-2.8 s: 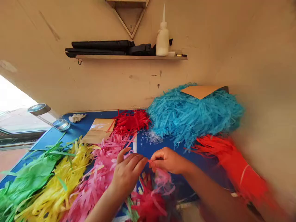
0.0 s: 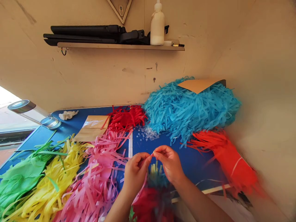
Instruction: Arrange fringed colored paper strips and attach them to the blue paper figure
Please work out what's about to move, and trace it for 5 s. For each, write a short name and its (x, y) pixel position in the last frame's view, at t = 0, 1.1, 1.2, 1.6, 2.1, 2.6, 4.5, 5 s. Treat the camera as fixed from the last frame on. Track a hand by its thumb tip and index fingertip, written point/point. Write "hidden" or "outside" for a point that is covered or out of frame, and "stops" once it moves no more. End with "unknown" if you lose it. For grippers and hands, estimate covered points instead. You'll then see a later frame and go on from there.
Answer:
pink fringed paper tassel: (143, 185) (146, 170) (146, 170) (146, 172) (144, 173) (145, 174) (148, 171) hidden
white string: (208, 181) (208, 181) (208, 181) (208, 181) (208, 181) (208, 181) (208, 181) (202, 173)
small clear plastic ring: (153, 154) (155, 162) (155, 161) (156, 163) (155, 164) (156, 161) hidden hidden
left hand: (151, 156)/(151, 160) (155, 163)/(154, 162) (155, 163)/(154, 162) (151, 165)/(153, 164) (152, 164)/(153, 167) (153, 164)/(154, 163) (158, 171)/(155, 168) unknown
right hand: (154, 153)/(156, 152) (156, 161)/(156, 163) (157, 161)/(156, 163) (157, 160)/(157, 164) (156, 161)/(156, 165) (158, 160)/(157, 164) (165, 165)/(163, 166) (239, 158)/(239, 162)

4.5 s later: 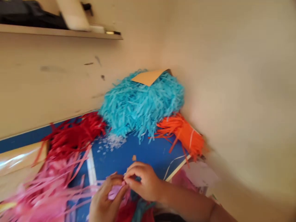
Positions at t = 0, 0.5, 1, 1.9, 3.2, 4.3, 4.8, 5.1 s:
pink fringed paper tassel: (117, 192) hidden hidden (114, 215) (118, 217) outside stops
white string: (175, 159) (175, 157) (132, 145) (115, 179) (109, 176) (150, 193) hidden hidden
right hand: (131, 178)/(128, 181) (194, 133)/(195, 136) (140, 175)/(139, 175) (116, 187)/(115, 192) (117, 194)/(119, 201) unknown

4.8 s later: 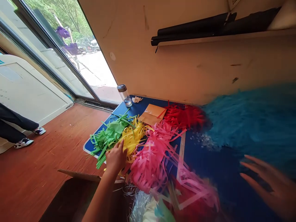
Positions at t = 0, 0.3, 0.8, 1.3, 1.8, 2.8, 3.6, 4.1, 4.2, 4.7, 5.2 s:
yellow fringed paper sheet: hidden hidden hidden hidden (126, 147) (129, 147) (130, 146) (128, 145) (129, 144) (115, 141) (120, 84)
left hand: (125, 148)/(123, 140) (120, 147)/(120, 143) (127, 149)/(129, 154) (127, 146)/(123, 151) (125, 147)/(126, 147) (132, 146)/(130, 149) (131, 148)/(131, 150) (125, 143)/(124, 143) (126, 143)/(124, 141) (102, 128)/(100, 128) (130, 98)/(132, 99)

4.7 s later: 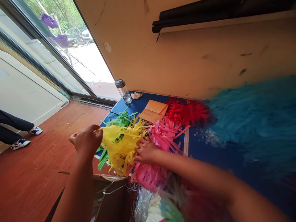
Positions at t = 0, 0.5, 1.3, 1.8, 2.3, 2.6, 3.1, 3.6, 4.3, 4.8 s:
yellow fringed paper sheet: (116, 141) (119, 79) (195, 123) (223, 149) (233, 155) (228, 160) (223, 158) (216, 158) (225, 159) (226, 158)
left hand: (100, 128)/(98, 129) (132, 95)/(134, 96) (199, 129)/(195, 129) (211, 150)/(213, 150) (216, 152)/(217, 150) (184, 143)/(189, 132) (214, 159)/(213, 161) (207, 152)/(202, 155) (214, 157)/(217, 157) (218, 163)/(217, 161)
right hand: (133, 159)/(136, 151) (210, 152)/(198, 132) (183, 140)/(177, 133) (289, 173)/(285, 163) (254, 165)/(243, 159) (242, 171)/(232, 167) (235, 168)/(232, 170) (225, 155)/(228, 160) (234, 156)/(239, 153) (238, 162)/(237, 166)

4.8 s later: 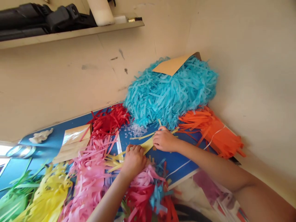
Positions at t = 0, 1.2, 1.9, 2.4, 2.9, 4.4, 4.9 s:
yellow fringed paper sheet: (148, 146) (143, 147) (143, 146) (142, 144) (141, 146) (143, 147) (141, 146)
left hand: (144, 154)/(145, 153) (135, 149)/(135, 157) (135, 149)/(137, 147) (137, 148)/(138, 150) (135, 151)/(136, 153) (133, 152)/(139, 150) (138, 148)/(140, 150)
right hand: (154, 143)/(156, 145) (149, 140)/(151, 142) (148, 140)/(148, 141) (144, 142)/(146, 143) (159, 135)/(152, 129) (151, 140)/(151, 142) (143, 144)/(146, 144)

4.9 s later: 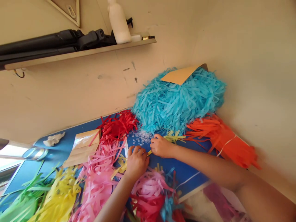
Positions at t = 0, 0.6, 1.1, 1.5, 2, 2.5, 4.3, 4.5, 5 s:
yellow fringed paper sheet: (150, 152) (149, 151) (150, 155) (151, 154) (150, 154) (149, 154) (94, 221) (117, 206) (126, 200)
left hand: (148, 155)/(149, 156) (147, 153)/(149, 154) (142, 159)/(146, 158) (143, 156)/(143, 159) (145, 158)/(152, 156) (147, 156)/(148, 159) (69, 206)/(74, 203) (119, 173)/(122, 173) (135, 161)/(137, 165)
right hand: (152, 150)/(155, 151) (151, 151)/(152, 149) (157, 151)/(158, 152) (157, 150)/(159, 150) (153, 154)/(153, 154) (150, 153)/(153, 154) (150, 143)/(148, 143) (150, 143)/(149, 145) (149, 147)/(146, 147)

